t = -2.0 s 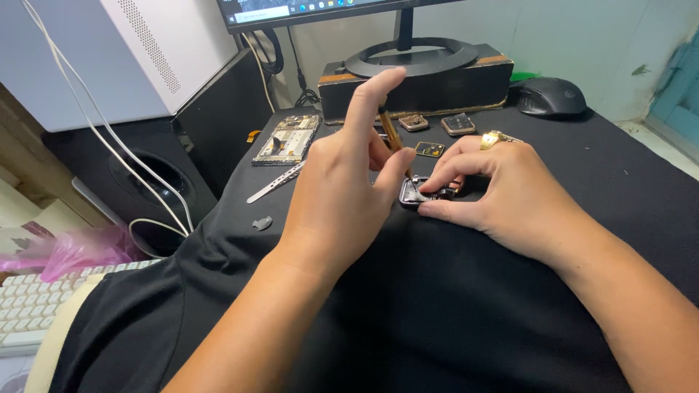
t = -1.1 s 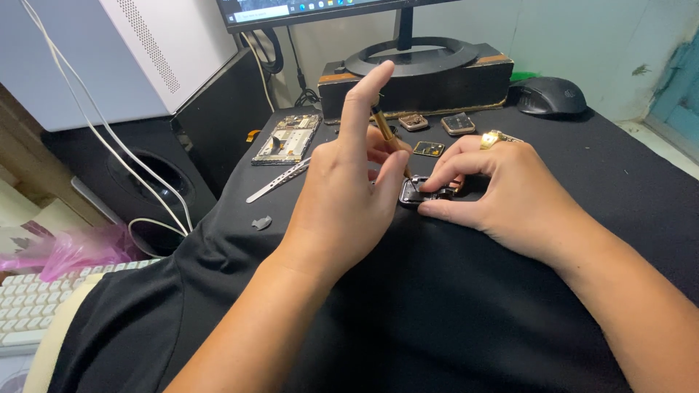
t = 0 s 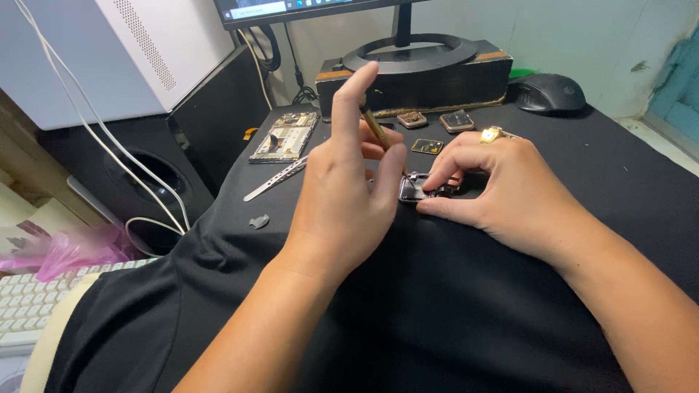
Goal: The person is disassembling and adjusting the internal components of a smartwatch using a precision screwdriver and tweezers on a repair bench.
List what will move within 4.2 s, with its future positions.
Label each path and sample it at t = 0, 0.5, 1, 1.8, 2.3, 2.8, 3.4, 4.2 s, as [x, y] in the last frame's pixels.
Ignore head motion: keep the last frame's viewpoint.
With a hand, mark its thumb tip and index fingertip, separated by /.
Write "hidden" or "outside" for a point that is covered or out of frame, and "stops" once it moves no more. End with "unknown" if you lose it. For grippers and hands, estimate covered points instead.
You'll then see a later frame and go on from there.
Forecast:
gold precision screwdriver: [379, 133] [386, 132] [384, 134] [361, 129] [390, 137] [401, 140] hidden hidden
dark gray open smartwatch case: [417, 188] [418, 189] [416, 188] [417, 187] [426, 187] [434, 186] [431, 187] [428, 185]
left hand: [399, 153]/[376, 69] [398, 151]/[386, 68] [395, 151]/[381, 67] [375, 139]/[345, 65] [395, 182]/[390, 97] [403, 178]/[392, 96] [402, 189]/[403, 105] [406, 184]/[404, 110]
right hand: [420, 208]/[427, 198] [421, 208]/[426, 197] [421, 207]/[426, 196] [420, 210]/[425, 194] [423, 212]/[430, 194] [427, 209]/[430, 191] stops

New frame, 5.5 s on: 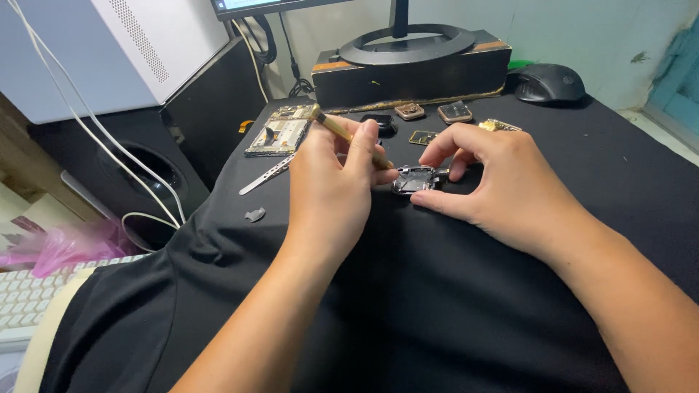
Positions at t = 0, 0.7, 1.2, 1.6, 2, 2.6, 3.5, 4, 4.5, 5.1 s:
gold precision screwdriver: [349, 138] [353, 132] [299, 128] [299, 130] [302, 134] [274, 134] [287, 133] [292, 135] [291, 136] [321, 123]
dark gray open smartwatch case: [414, 180] [413, 175] [415, 175] [417, 173] [415, 171] [422, 166] [402, 145] [410, 144] stops
rose gold open smartwatch case: [506, 127] [506, 127] [506, 127] [506, 127] hidden hidden hidden [500, 132] [433, 163] [422, 183]
left hand: [368, 122]/[371, 139] [381, 132]/[365, 128] [316, 121]/[306, 124] [318, 120]/[306, 125] [320, 125]/[311, 132] [286, 119]/[281, 126] [304, 124]/[299, 126] [303, 125]/[301, 128] [304, 143]/[300, 126] [336, 123]/[316, 95]
right hand: [415, 204]/[424, 171] [416, 205]/[423, 165] [417, 195]/[422, 168] [419, 188]/[427, 163] [422, 185]/[434, 161] [426, 178]/[441, 154] [411, 163]/[419, 145] [482, 136]/[495, 119] [429, 183]/[430, 150] [413, 201]/[410, 177]

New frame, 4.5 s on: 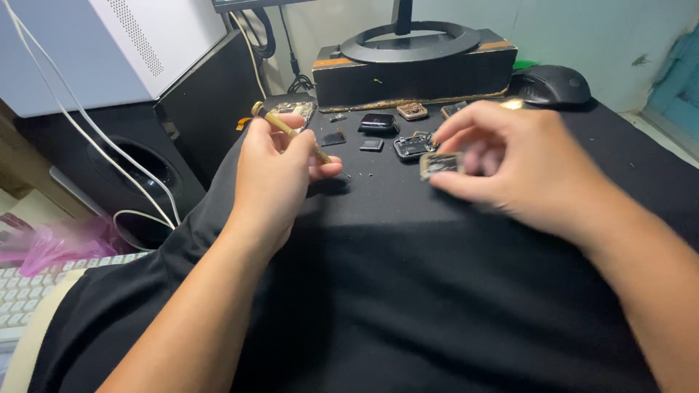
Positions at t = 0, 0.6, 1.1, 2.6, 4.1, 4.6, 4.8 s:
gold precision screwdriver: [293, 134] [326, 122] [374, 139] [393, 124] [407, 121] stops
rose gold open smartwatch case: [441, 165] [429, 185] [428, 197] [425, 196] [424, 196] stops
left hand: [307, 141]/[303, 124] [341, 122]/[320, 92] [390, 147]/[351, 85] [407, 145]/[389, 66] [421, 141]/[416, 60] [421, 144]/[418, 61] [414, 143]/[414, 57]
right hand: [435, 185]/[437, 151] [418, 203]/[416, 178] [422, 216]/[413, 192] [426, 212]/[430, 168] [423, 212]/[432, 182] [423, 214]/[424, 205] [424, 213]/[425, 207]

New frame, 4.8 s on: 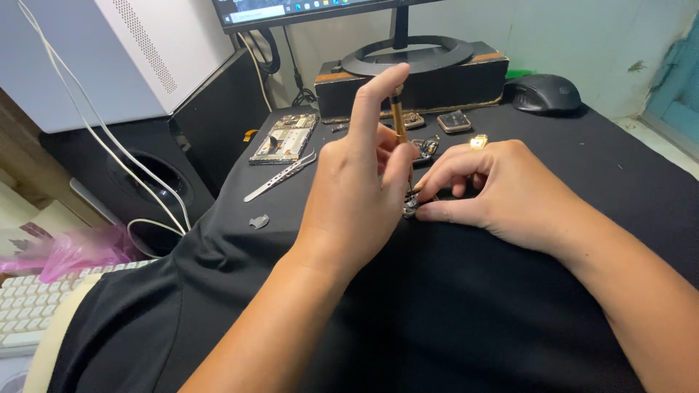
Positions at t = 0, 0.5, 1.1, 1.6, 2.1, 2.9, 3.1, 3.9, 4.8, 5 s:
gold precision screwdriver: [401, 131] [399, 131] [401, 133] [400, 132] [396, 135] [394, 135] [389, 135] [337, 127] [341, 118] [373, 134]
left hand: [405, 150]/[402, 72] [396, 146]/[397, 65] [409, 156]/[403, 70] [396, 151]/[400, 67] [402, 152]/[395, 69] [401, 160]/[388, 69] [405, 163]/[379, 74] [353, 141]/[343, 124] [356, 120]/[339, 98] [383, 143]/[344, 75]
right hand: [419, 216]/[419, 211] [419, 216]/[419, 210] [418, 215]/[417, 210] [419, 216]/[421, 212] [418, 216]/[417, 209] [417, 215]/[419, 210] [418, 216]/[418, 209] [413, 217]/[420, 201] [414, 217]/[426, 193] [416, 217]/[434, 190]

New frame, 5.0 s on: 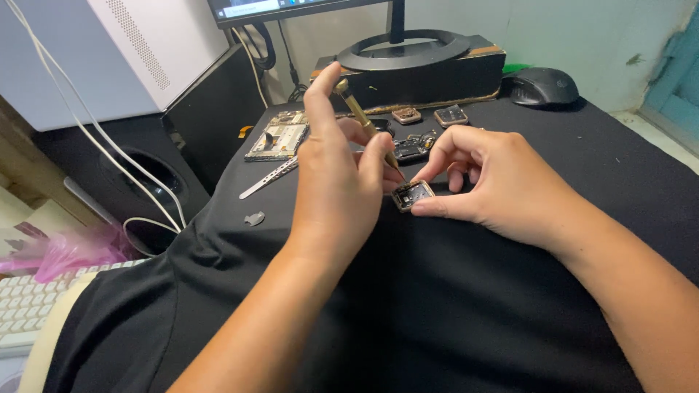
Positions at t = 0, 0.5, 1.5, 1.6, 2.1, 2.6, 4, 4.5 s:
gold precision screwdriver: [369, 129] [380, 133] [404, 121] stops
left hand: [380, 138]/[340, 70] [393, 148]/[363, 81] [411, 144]/[411, 65] [407, 138]/[407, 64] [416, 144]/[417, 65] [407, 144]/[415, 62] [411, 147]/[411, 54] [406, 144]/[408, 57]
right hand: [414, 213]/[432, 185] [415, 213]/[428, 188] [417, 211]/[427, 211] stops

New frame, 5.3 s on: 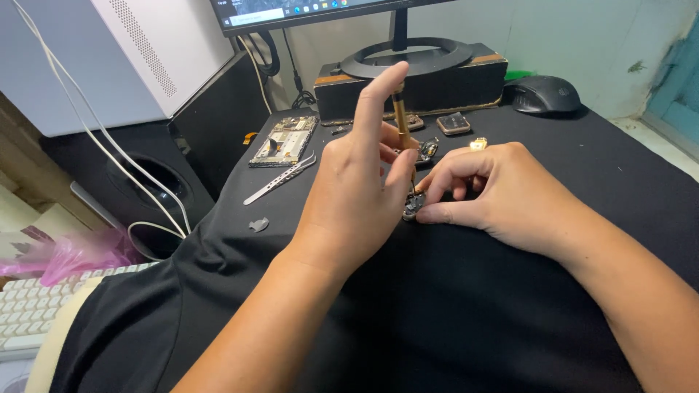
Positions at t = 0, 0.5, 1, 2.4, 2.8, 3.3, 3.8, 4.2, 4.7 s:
gold precision screwdriver: [404, 132] [377, 134] [315, 131] [383, 140] [391, 140] [407, 133] stops
left hand: [409, 153]/[403, 71] [397, 148]/[356, 76] [337, 136]/[314, 127] [401, 147]/[367, 93] [406, 151]/[381, 88] [418, 150]/[411, 77] [419, 149]/[417, 73] [406, 145]/[413, 70] [420, 146]/[413, 75]
right hand: [418, 218]/[432, 219] [418, 218]/[428, 216] [417, 220]/[435, 201] [418, 220]/[437, 196] stops

